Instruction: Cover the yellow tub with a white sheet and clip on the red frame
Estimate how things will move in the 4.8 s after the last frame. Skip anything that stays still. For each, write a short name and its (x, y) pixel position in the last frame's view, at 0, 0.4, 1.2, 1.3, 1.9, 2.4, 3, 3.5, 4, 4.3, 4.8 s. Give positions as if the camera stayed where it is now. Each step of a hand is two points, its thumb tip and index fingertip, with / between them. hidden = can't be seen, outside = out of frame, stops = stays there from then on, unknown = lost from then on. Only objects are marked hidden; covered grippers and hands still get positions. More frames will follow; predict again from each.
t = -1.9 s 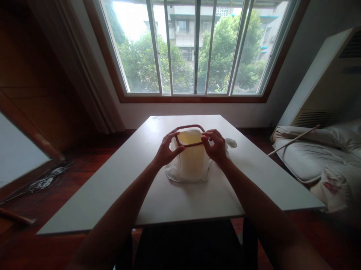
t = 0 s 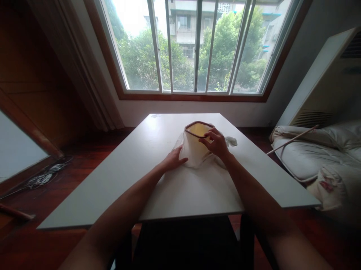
yellow plastic tub: (197, 143) (212, 132) (217, 130) (217, 130) (223, 128) stops
red plastic frame: (199, 130) (216, 123) (220, 121) (220, 121) (224, 119) stops
white plastic sheet: (192, 153) (202, 139) (208, 136) (208, 136) (211, 133) stops
purple glove: hidden (215, 151) (215, 151) (215, 151) (215, 151) (215, 151) (215, 151) (220, 145) (224, 146) stops
left hand: (188, 159)/(183, 146) (187, 161)/(185, 153) (187, 161)/(185, 154) (187, 161)/(185, 154) (187, 161)/(185, 154) (187, 161)/(185, 154) (187, 161)/(185, 154) (187, 161)/(185, 153) (182, 154)/(176, 147) (182, 154)/(176, 148) unknown
right hand: (200, 140)/(204, 137) (215, 131)/(216, 127) (217, 133)/(222, 123) (217, 133)/(221, 124) (210, 142)/(213, 133) (221, 141)/(227, 142) (210, 147)/(213, 148) (215, 147)/(219, 147) (194, 153)/(200, 146) stops

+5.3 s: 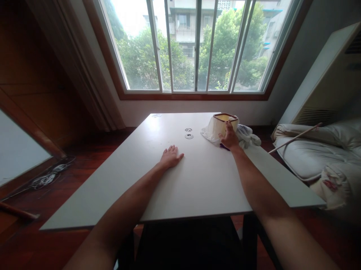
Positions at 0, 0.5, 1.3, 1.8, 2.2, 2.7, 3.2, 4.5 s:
yellow plastic tub: (224, 126) (224, 127) (186, 136) (186, 141) (188, 141) (188, 141) (191, 142) (186, 144)
red plastic frame: (226, 118) (226, 120) (190, 130) (192, 132) (194, 132) (193, 132) (198, 129) (212, 142)
white plastic sheet: (212, 133) (212, 133) (177, 143) (180, 153) (181, 153) (181, 153) (183, 153) (183, 156)
left hand: (183, 154)/(178, 148) (183, 154)/(178, 148) (186, 152)/(171, 128) (185, 154)/(176, 130) stops
right hand: (221, 134)/(227, 121) (221, 131)/(224, 123) (201, 144)/(201, 143) (199, 143)/(199, 143) (200, 141)/(200, 144) (201, 141)/(201, 143) (207, 134)/(206, 137) (200, 151)/(204, 152)

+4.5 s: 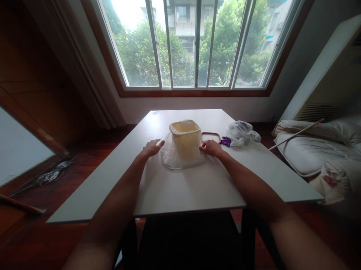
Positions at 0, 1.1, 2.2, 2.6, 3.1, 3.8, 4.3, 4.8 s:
yellow plastic tub: (186, 139) (186, 139) (186, 139) (186, 139) (186, 139) (178, 143) (178, 142) (171, 145)
white plastic sheet: (182, 152) (184, 135) (179, 132) (181, 133) (185, 137) (189, 137) (194, 135) (194, 134)
right hand: (200, 147)/(203, 149) (206, 130)/(207, 132) (191, 143)/(189, 127) (190, 147)/(183, 135) (195, 141)/(192, 126) (198, 147)/(195, 139) (205, 145)/(204, 138) (211, 141)/(214, 135)

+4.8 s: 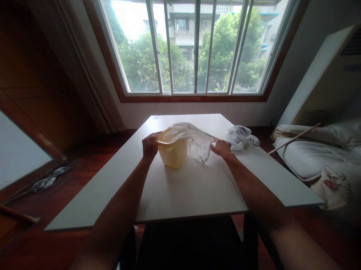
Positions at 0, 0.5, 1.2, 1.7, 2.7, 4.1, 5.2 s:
yellow plastic tub: (173, 149) (157, 139) stops
white plastic sheet: (195, 139) (195, 136) (195, 148) (201, 147) (200, 144) (193, 148) (134, 149)
left hand: (155, 135)/(162, 137) (140, 131)/(144, 131) (189, 157)/(191, 147) (181, 145)/(180, 146) (180, 151)/(180, 152) (178, 153)/(177, 153) (150, 144)/(145, 143)
right hand: (212, 145)/(214, 139) (225, 136)/(227, 131) (211, 137)/(215, 142) (231, 129)/(232, 132) (221, 132)/(217, 136) (212, 143)/(208, 140) (196, 158)/(192, 158)

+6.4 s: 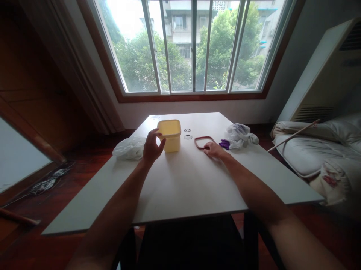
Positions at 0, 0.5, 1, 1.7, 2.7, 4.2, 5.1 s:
white plastic sheet: (240, 136) hidden hidden (197, 156) (184, 165) (188, 153) (184, 155)
left hand: (164, 140)/(162, 135) (170, 141)/(169, 133) (172, 144)/(162, 129) (188, 151)/(188, 142) (183, 150)/(184, 150) (180, 146)/(178, 147) (182, 147)/(182, 147)

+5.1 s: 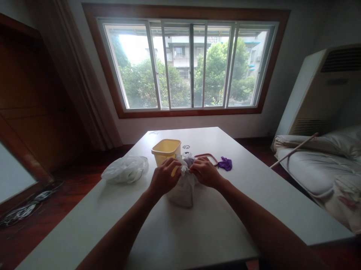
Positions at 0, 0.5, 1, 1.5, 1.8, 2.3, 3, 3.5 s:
white plastic sheet: (183, 184) (190, 184) (187, 182) (192, 165) (187, 171) (193, 166) (188, 187) (205, 158)
left hand: (180, 169)/(181, 169) (181, 171)/(181, 172) (184, 171)/(184, 168) (171, 162)/(168, 162) (175, 168)/(175, 163) (166, 160)/(167, 161) (184, 173)/(186, 163) (163, 159)/(153, 146)
right hand: (191, 170)/(190, 173) (194, 166)/(192, 170) (193, 164)/(191, 167) (208, 153)/(205, 154) (198, 166)/(193, 162) (209, 155)/(206, 156) (195, 175)/(189, 156) (212, 148)/(212, 150)

